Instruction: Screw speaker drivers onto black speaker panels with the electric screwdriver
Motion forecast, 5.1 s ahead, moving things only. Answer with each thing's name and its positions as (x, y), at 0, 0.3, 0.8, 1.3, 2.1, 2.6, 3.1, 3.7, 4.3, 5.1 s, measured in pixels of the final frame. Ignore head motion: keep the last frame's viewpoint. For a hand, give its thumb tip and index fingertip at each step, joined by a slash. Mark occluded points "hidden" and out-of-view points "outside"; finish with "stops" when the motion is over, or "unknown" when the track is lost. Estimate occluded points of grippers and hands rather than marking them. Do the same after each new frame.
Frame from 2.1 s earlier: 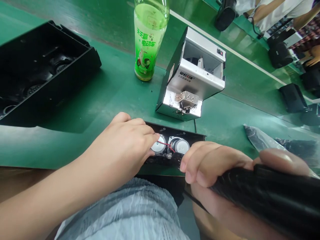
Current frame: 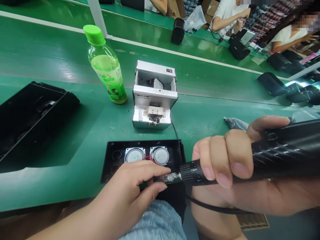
black electric screwdriver: (255, 159) (254, 169) (251, 176) (248, 177) (242, 157) (239, 155) (235, 164) (228, 172) (163, 69) (167, 123)
left hand: (160, 179)/(174, 178) (157, 186)/(161, 193) (150, 192)/(155, 190) (146, 184)/(150, 194) (137, 178)/(140, 183) (141, 177)/(141, 185) (142, 181)/(139, 192) (137, 191)/(142, 200) (124, 165)/(124, 144) (125, 161)/(127, 149)

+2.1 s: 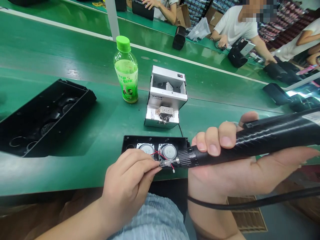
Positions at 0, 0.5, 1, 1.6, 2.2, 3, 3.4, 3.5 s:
black electric screwdriver: (247, 141) (245, 140) (243, 146) (238, 152) (198, 74) (195, 111) (146, 109) (136, 109)
left hand: (154, 165)/(158, 168) (158, 164)/(158, 170) (156, 169)/(155, 177) (154, 176)/(160, 182) (138, 157)/(138, 137) (138, 153)/(139, 143) (142, 177)/(132, 130) (143, 177)/(134, 130)
right hand: outside/(246, 116) outside/(248, 117) outside/(246, 119) outside/(253, 118) (225, 46)/(193, 65) (270, 61)/(211, 60) (161, 71)/(144, 87) (144, 72)/(135, 91)

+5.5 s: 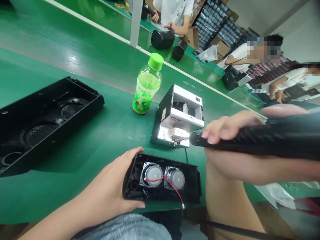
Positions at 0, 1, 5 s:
black speaker panel: (162, 179) (159, 178) (118, 68)
left hand: (141, 197)/(141, 149) (147, 206)/(145, 149) (63, 161)/(60, 117)

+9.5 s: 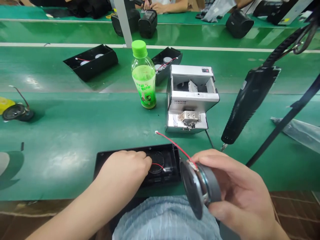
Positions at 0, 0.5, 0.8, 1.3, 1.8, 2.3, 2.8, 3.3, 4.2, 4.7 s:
round speaker driver with red wire: (136, 167) (128, 163) (130, 163) stops
round speaker driver with red wire: (200, 187) (149, 165) (151, 159) (148, 158) (149, 158) (148, 156) (148, 157) (151, 159) stops
left hand: (138, 165)/(141, 173) (126, 171)/(133, 170) (124, 173)/(133, 166) (119, 175)/(134, 168) (120, 176)/(131, 164) (120, 173)/(132, 165) (123, 173)/(133, 164) (124, 175)/(132, 163) (127, 170)/(134, 164) (129, 170)/(136, 165)
right hand: (206, 204)/(199, 160) (158, 174)/(146, 169) (164, 169)/(150, 166) (156, 169)/(147, 166) (160, 168)/(147, 163) (158, 165)/(147, 161) (159, 164)/(148, 160) (162, 170)/(150, 161) (163, 172)/(149, 166) (159, 172)/(149, 171)

